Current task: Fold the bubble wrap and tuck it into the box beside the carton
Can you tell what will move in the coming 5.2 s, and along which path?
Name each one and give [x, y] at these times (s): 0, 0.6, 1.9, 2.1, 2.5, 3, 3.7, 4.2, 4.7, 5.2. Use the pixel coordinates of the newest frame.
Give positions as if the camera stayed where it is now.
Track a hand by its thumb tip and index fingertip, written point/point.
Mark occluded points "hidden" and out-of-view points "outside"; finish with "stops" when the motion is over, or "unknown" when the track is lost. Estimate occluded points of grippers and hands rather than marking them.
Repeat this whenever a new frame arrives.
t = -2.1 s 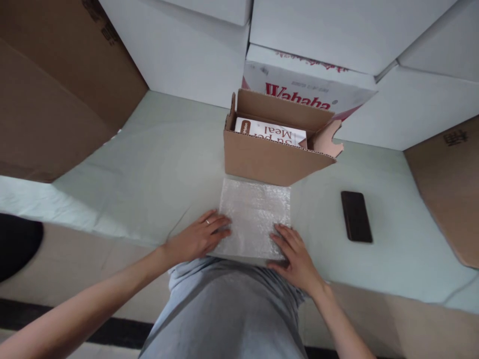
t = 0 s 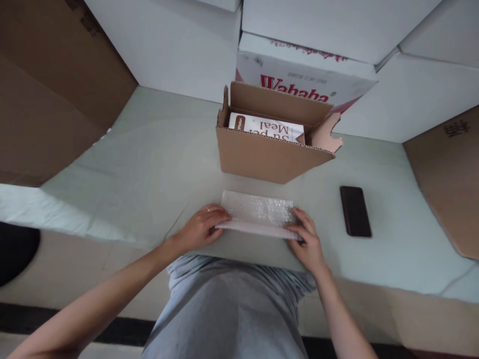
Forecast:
bubble wrap sheet: [257, 215] [255, 209] [258, 227] [259, 223] [257, 213] [257, 210] [256, 210] [250, 220] [271, 240] [339, 118]
left hand: [223, 226]/[234, 220] [226, 205]/[227, 189] [247, 254]/[253, 248] [251, 251]/[254, 242] [253, 221]/[244, 233] [246, 240]/[257, 224] [250, 202]/[250, 196] [250, 213]/[249, 209] [261, 249]/[271, 216] [266, 152]/[260, 155]
right hand: [289, 235]/[284, 230] [288, 218]/[288, 202] [268, 258]/[260, 245] [267, 251]/[262, 240] [265, 245]/[258, 230] [264, 239]/[255, 220] [263, 224]/[257, 208] [262, 234]/[254, 223] [275, 251]/[272, 226] [348, 115]/[356, 101]

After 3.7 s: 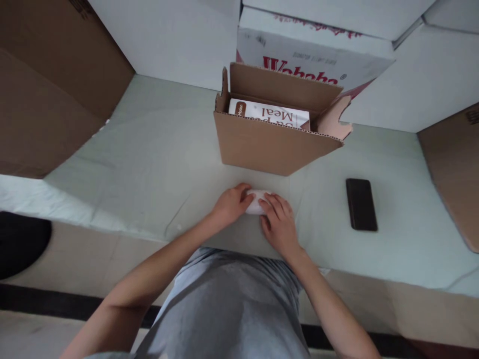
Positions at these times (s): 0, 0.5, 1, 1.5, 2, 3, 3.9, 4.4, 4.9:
bubble wrap sheet: [257, 202] [251, 212] [272, 233] [349, 99] [321, 164] [312, 158] [333, 178] [309, 181] [314, 161]
open brown cardboard box: [274, 128] [274, 128] [274, 128] [274, 128] [274, 128] [274, 128] [288, 179] [262, 176] [276, 149]
white Su-per Meal carton: [269, 115] [269, 115] [269, 115] [272, 119] [259, 158] [259, 153] [273, 174] [251, 171] [262, 153]
left hand: [251, 195]/[251, 189] [251, 205]/[250, 201] [261, 241]/[272, 208] [266, 140]/[260, 143] [251, 185]/[256, 179] [255, 177]/[256, 176] [221, 195]/[208, 159] [211, 188]/[206, 159] [231, 169]/[224, 135]
right hand: [264, 216]/[258, 200] [263, 226]/[254, 215] [276, 244]/[273, 218] [360, 95]/[369, 78] [323, 163]/[327, 161] [324, 178]/[305, 174] [342, 204]/[349, 176] [328, 208]/[330, 180] unknown

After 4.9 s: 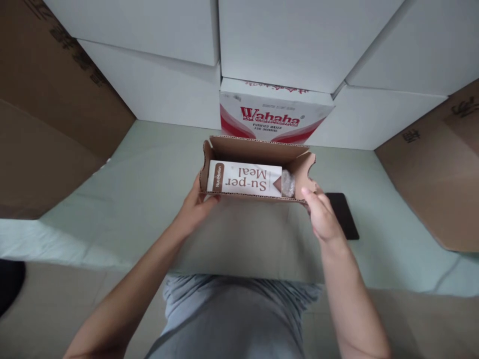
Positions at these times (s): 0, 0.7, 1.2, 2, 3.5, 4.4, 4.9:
bubble wrap sheet: [287, 183] [284, 164] [303, 145] hidden [252, 226] stops
open brown cardboard box: [257, 176] [256, 170] [257, 168] [258, 158] stops
white Su-per Meal carton: [245, 181] [252, 146] stops
left hand: [220, 196]/[213, 168] [229, 196]/[198, 161] [236, 186]/[204, 157] [234, 208]/[223, 186] [225, 230]/[234, 215] [247, 240]/[246, 214] [230, 257]/[239, 248]

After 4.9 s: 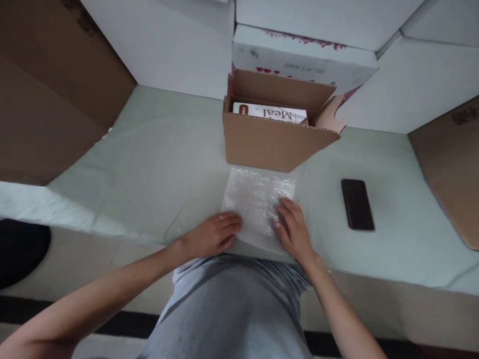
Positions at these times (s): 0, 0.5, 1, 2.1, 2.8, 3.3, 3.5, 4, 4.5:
bubble wrap sheet: [258, 207] [258, 198] [258, 197] [257, 196] [257, 197] [252, 204] [252, 211] [247, 211] [245, 204]
left hand: [235, 236]/[244, 229] [229, 212]/[234, 210] [228, 204]/[229, 199] [229, 206]/[233, 203] [231, 194]/[231, 178] [249, 216]/[256, 206] [244, 218]/[256, 212] [250, 225]/[255, 220] [240, 211]/[253, 198]
right hand: [277, 226]/[275, 208] [287, 219]/[292, 206] [284, 213]/[289, 199] [288, 214]/[284, 207] [284, 199]/[284, 188] [282, 226]/[283, 206] [276, 238]/[270, 221] [261, 233]/[254, 222] [259, 220]/[259, 202]

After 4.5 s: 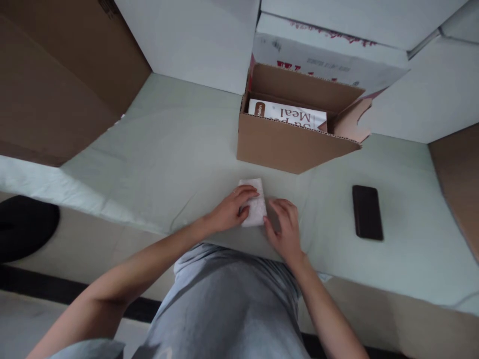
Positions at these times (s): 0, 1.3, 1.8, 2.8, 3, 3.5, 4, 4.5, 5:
bubble wrap sheet: [253, 202] [249, 203] [259, 213] [371, 179] [364, 174] [333, 178] [323, 177] [329, 176] [336, 174]
open brown cardboard box: [295, 125] [295, 125] [295, 125] [295, 125] [295, 125] [295, 125] [295, 125] [295, 125] [291, 169]
white Su-per Meal carton: [287, 116] [287, 116] [287, 116] [282, 164] [280, 166] [278, 171] [278, 170] [278, 165] [279, 165]
left hand: [247, 209]/[262, 197] [239, 208]/[234, 191] [261, 221]/[262, 196] [280, 188]/[281, 191] [280, 190]/[281, 190] [280, 198]/[279, 196] [279, 197]/[277, 198] [277, 188]/[275, 189] [237, 180]/[230, 140]
right hand: [266, 220]/[267, 202] [258, 205]/[251, 193] [271, 220]/[274, 201] [374, 192]/[396, 186] [358, 179]/[378, 174] [336, 178]/[343, 182] [341, 188]/[326, 190] [363, 192]/[345, 181] [351, 186]/[339, 184]

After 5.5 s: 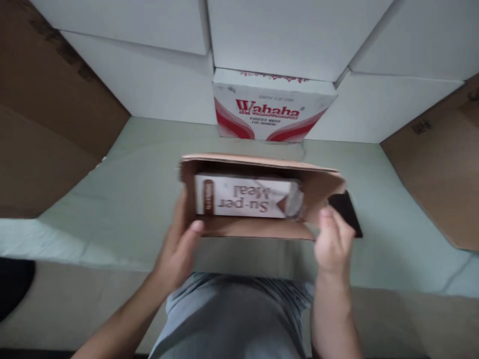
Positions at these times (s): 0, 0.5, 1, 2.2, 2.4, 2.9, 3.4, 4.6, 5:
bubble wrap sheet: [295, 199] [286, 179] [285, 169] [258, 233] [246, 239] [243, 243] [244, 242] [244, 238] [247, 234]
open brown cardboard box: [257, 197] [255, 166] [256, 162] [252, 160] stops
white Su-per Meal carton: [243, 196] [241, 173] [245, 153] stops
left hand: [197, 221]/[189, 186] [205, 177]/[205, 156] [206, 172]/[199, 146] [233, 234]/[235, 213] [237, 229]/[240, 221] [247, 237]/[245, 231] [230, 221]/[233, 219] [236, 238]/[233, 212] [232, 252]/[239, 228]
right hand: [321, 212]/[308, 221] [309, 174]/[309, 169] [293, 166]/[283, 169] [266, 226]/[264, 227] [255, 240]/[252, 230] [246, 245]/[249, 245] [257, 244]/[255, 236] [253, 234]/[260, 211] [253, 227]/[251, 208]

